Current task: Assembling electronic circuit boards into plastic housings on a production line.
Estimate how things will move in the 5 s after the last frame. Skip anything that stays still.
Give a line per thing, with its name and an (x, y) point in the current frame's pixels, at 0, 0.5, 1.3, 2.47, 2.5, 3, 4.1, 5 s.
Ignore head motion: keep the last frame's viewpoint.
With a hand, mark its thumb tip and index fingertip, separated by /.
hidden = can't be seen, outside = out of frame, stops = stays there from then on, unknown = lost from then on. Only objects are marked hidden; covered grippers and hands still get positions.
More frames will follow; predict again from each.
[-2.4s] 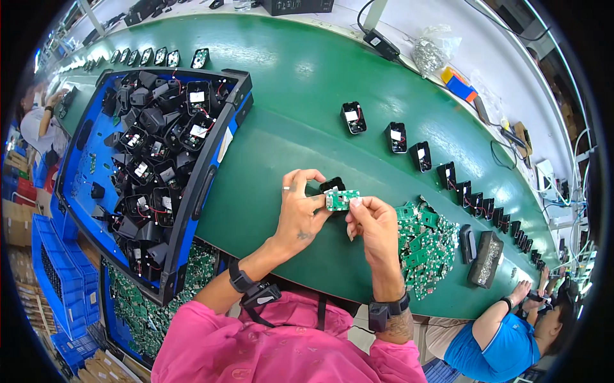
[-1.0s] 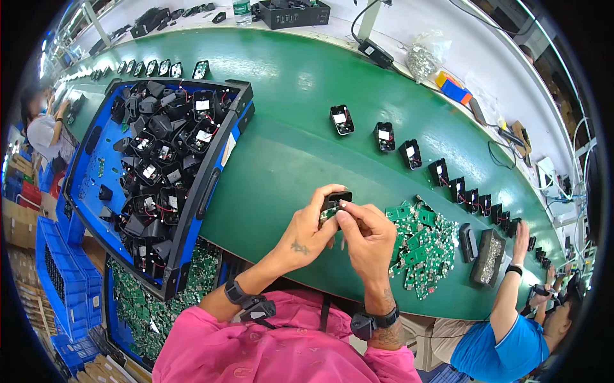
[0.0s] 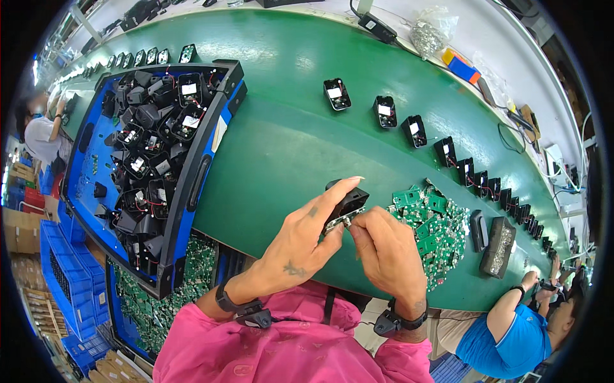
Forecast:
black plastic housing: (347, 198) (342, 190) (327, 225) (366, 210) (365, 210) (359, 204) (287, 78) (274, 75)
green circuit board: (342, 219) (341, 210) (343, 226) (365, 213) (364, 212) (359, 205) (287, 77) (274, 74)
black plastic housing: (337, 95) (337, 95) (337, 95) (337, 95) (337, 95) (337, 95) (315, 83) (358, 210)
left hand: (335, 226)/(351, 177) (333, 222)/(348, 182) (352, 234)/(361, 195) (348, 221)/(358, 193) (348, 219)/(357, 192) (342, 209)/(352, 189) (268, 77)/(265, 65) (343, 222)/(349, 187)
right hand: (353, 231)/(356, 225) (350, 223)/(354, 219) (371, 221)/(369, 227) (358, 211)/(364, 205) (360, 211)/(363, 201) (355, 208)/(359, 186) (301, 99)/(319, 98) (444, 185)/(443, 181)

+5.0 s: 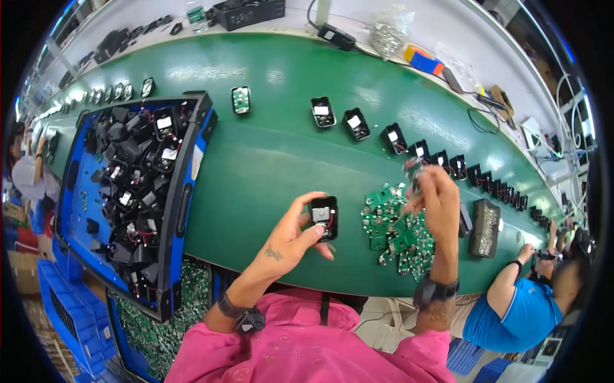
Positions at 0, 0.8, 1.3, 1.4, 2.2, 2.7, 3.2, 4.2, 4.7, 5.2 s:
black plastic housing: (324, 217) (331, 228) (333, 227) (339, 230) (339, 226) (335, 223) (341, 226) (333, 220) (341, 226) (348, 228)
green circuit board: (413, 178) (350, 244) (357, 265) (361, 254) (348, 239) (344, 249) (342, 234) (340, 234) (342, 241) (343, 243)
left hand: (322, 230)/(324, 196) (329, 241)/(334, 203) (335, 239)/(335, 203) (337, 240)/(339, 203) (336, 240)/(340, 204) (332, 235)/(333, 200) (336, 245)/(340, 204) (325, 243)/(326, 198) (326, 248)/(336, 201) (330, 252)/(344, 206)
right hand: (417, 180)/(416, 177) (362, 230)/(357, 219) (366, 256)/(368, 244) (375, 239)/(374, 234) (364, 228)/(362, 224) (354, 237)/(354, 233) (352, 227)/(359, 220) (345, 247)/(346, 245) (350, 247)/(354, 244) (351, 253)/(356, 249)

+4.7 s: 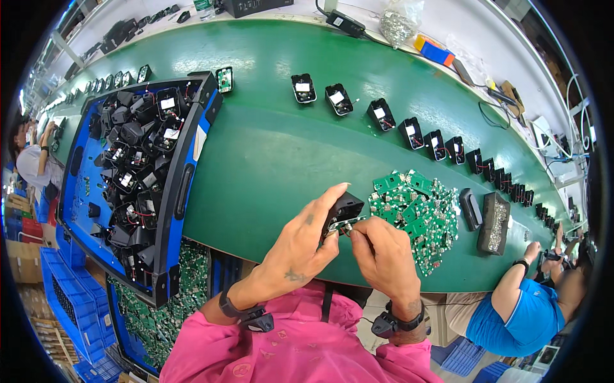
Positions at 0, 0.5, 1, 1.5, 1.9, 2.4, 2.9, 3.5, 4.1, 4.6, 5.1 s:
black plastic housing: (345, 208) (354, 209) (336, 210) (324, 228) (331, 224) (344, 226) (323, 191) (240, 77) stops
green circuit board: (345, 225) (348, 226) (345, 224) (346, 234) (328, 246) (342, 229) (323, 189) (240, 77) stops
black plastic housing: (303, 88) (303, 88) (303, 88) (303, 88) (303, 88) (303, 88) (303, 88) (303, 88) (355, 223) (344, 221) (345, 219)
left hand: (329, 233)/(340, 183) (333, 238)/(349, 189) (341, 236)/(341, 191) (346, 239)/(351, 196) (331, 235)/(346, 190) (337, 231)/(344, 203) (310, 188)/(318, 162) (278, 96)/(265, 62) (317, 253)/(324, 207) (328, 243)/(324, 195) (329, 245)/(333, 193)
right hand: (354, 234)/(359, 230) (355, 240)/(360, 236) (364, 223)/(366, 223) (368, 228)/(365, 241) (351, 238)/(357, 254) (347, 221)/(351, 215) (332, 200)/(341, 177) (317, 234)/(322, 222) (329, 241)/(334, 238) (391, 235)/(399, 225) (364, 228)/(363, 221)

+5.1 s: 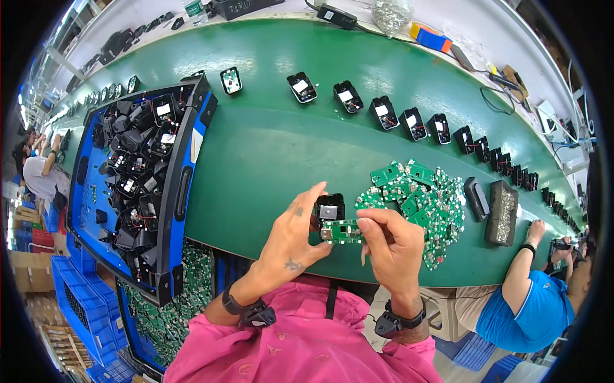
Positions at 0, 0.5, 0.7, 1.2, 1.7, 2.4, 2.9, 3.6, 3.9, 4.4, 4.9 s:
black plastic housing: (329, 213) (333, 210) (332, 209) (326, 200) (338, 206) (356, 214) (349, 219) (328, 212) (325, 204) (246, 103) (220, 80)
green circuit board: (342, 232) (331, 222) (327, 217) (330, 217) (346, 224) (373, 227) (355, 239) (327, 215) (324, 205) (243, 102) (220, 79)
black plastic housing: (301, 87) (301, 87) (301, 87) (301, 87) (301, 87) (301, 87) (301, 87) (301, 87) (301, 87) (301, 87) (269, 82)
left hand: (328, 241)/(329, 187) (340, 238)/(339, 191) (334, 232)/(338, 194) (330, 229)/(335, 191) (334, 237)/(360, 203) (335, 238)/(334, 195) (325, 227)/(333, 198) (324, 218)/(329, 188) (328, 212)/(334, 186) (249, 110)/(255, 92) (271, 99)/(250, 66)
right hand: (360, 222)/(359, 215) (354, 211)/(359, 208) (345, 224)/(348, 215) (352, 229)/(354, 226) (356, 239)/(358, 235) (343, 228)/(343, 226) (336, 234)/(342, 237) (343, 212)/(353, 213) (340, 206)/(343, 188) (310, 200)/(320, 179) (371, 220)/(386, 208)

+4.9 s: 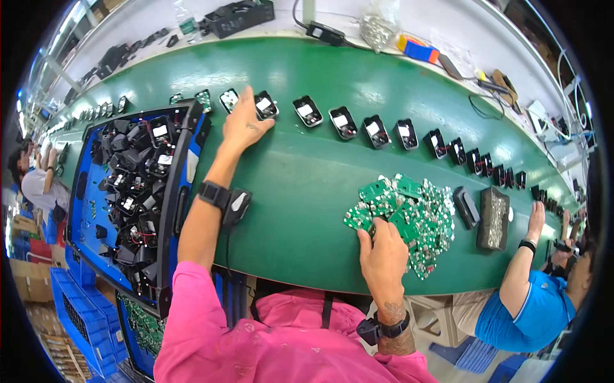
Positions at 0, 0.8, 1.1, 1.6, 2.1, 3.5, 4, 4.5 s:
black plastic housing: (265, 105) (303, 218) (311, 221) (319, 221) (321, 221) (326, 214) (329, 215) (358, 231)
green circuit board: (360, 219) (331, 262) (328, 238) (314, 234) (310, 231) (317, 229) (319, 228) (360, 239)
left hand: (267, 119)/(247, 87) (311, 242)/(290, 196) (319, 247)/(302, 200) (326, 246)/(315, 200) (320, 237)/(318, 203) (323, 239)/(340, 204) (326, 234)/(341, 204) (358, 256)/(361, 213)
right hand: (363, 235)/(377, 223) (345, 266)/(351, 248) (356, 232)/(361, 230) (337, 226)/(345, 227) (337, 239)/(332, 228) (353, 247)/(347, 240) (343, 238)/(345, 236) (372, 236)/(371, 241)

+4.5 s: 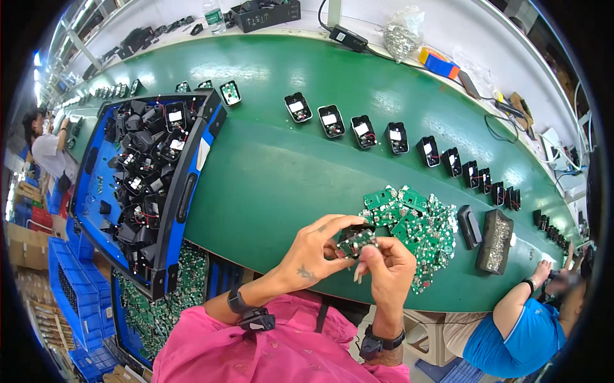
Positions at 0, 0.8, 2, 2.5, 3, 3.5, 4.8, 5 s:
black plastic housing: (355, 237) (368, 261) (254, 90) (229, 95) stops
green circuit board: (356, 244) (367, 258) hidden (229, 94) stops
black plastic housing: (297, 107) (297, 107) (297, 107) (288, 152) (301, 228) (312, 241) (313, 235) (312, 235)
left hand: (354, 262)/(362, 219) (345, 254)/(356, 223) (268, 100)/(249, 75) (303, 173)/(277, 137) (315, 254)/(294, 206) (325, 265)/(314, 213) (312, 251)/(320, 216) (312, 250)/(323, 220)
right hand: (370, 243)/(368, 248) (359, 243)/(365, 251) (387, 233)/(395, 216) (380, 214)/(375, 205) (347, 240)/(337, 241) (349, 234)/(348, 238) (320, 243)/(318, 233) (319, 243)/(318, 234)

